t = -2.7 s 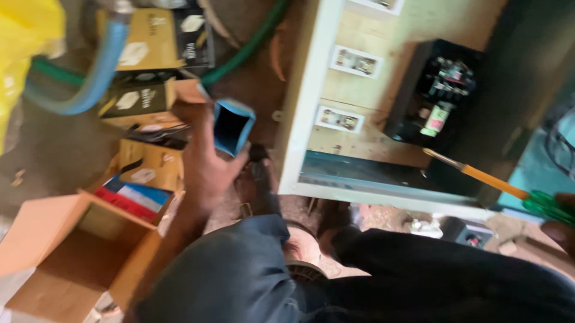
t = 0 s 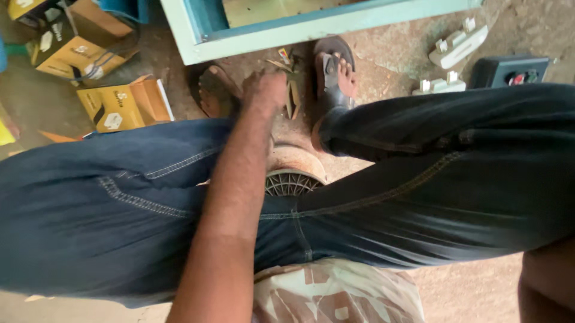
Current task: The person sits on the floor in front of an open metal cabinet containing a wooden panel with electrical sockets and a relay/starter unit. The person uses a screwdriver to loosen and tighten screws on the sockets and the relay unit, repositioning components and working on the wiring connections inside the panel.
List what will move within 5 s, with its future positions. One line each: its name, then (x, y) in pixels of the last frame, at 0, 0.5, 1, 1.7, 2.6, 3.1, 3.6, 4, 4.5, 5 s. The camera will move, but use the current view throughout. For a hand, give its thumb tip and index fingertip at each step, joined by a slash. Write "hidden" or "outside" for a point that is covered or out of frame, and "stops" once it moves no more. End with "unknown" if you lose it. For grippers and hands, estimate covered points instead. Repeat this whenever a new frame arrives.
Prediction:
left hand: (284, 92)/(283, 81) (259, 74)/(258, 65) (285, 65)/(279, 53) (300, 65)/(292, 62) (342, 14)/(351, 16) outside outside outside outside outside

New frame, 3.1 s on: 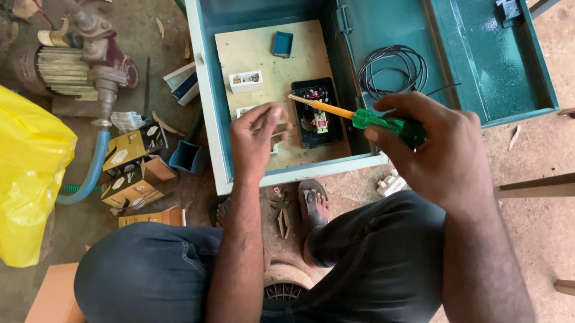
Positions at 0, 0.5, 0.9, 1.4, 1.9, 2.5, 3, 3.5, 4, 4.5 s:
screwdriver with green handle and orange shaft: (355, 116) (347, 95) (356, 83) (347, 51) (331, 63) (332, 69) (329, 72) (325, 72) stops
small dark screw: hidden (274, 101) (251, 88) (283, 84) (304, 82) (306, 92) (306, 97) (303, 97) (300, 102) (301, 103)
left hand: (278, 114)/(280, 107) (280, 103)/(274, 87) (257, 89)/(256, 77) (294, 68)/(294, 61) (303, 84)/(304, 77) (303, 94)/(305, 85) (304, 100)/(305, 95) (300, 99)/(301, 94) (297, 103)/(299, 99) (299, 109)/(301, 100)
right hand: (369, 129)/(380, 104) (361, 109)/(372, 90) (369, 94)/(381, 73) (357, 46)/(380, 23) (343, 67)/(361, 45) (335, 72)/(356, 56) (332, 74)/(351, 58) (329, 75)/(346, 57) (329, 82)/(340, 62) (331, 80)/(342, 60)

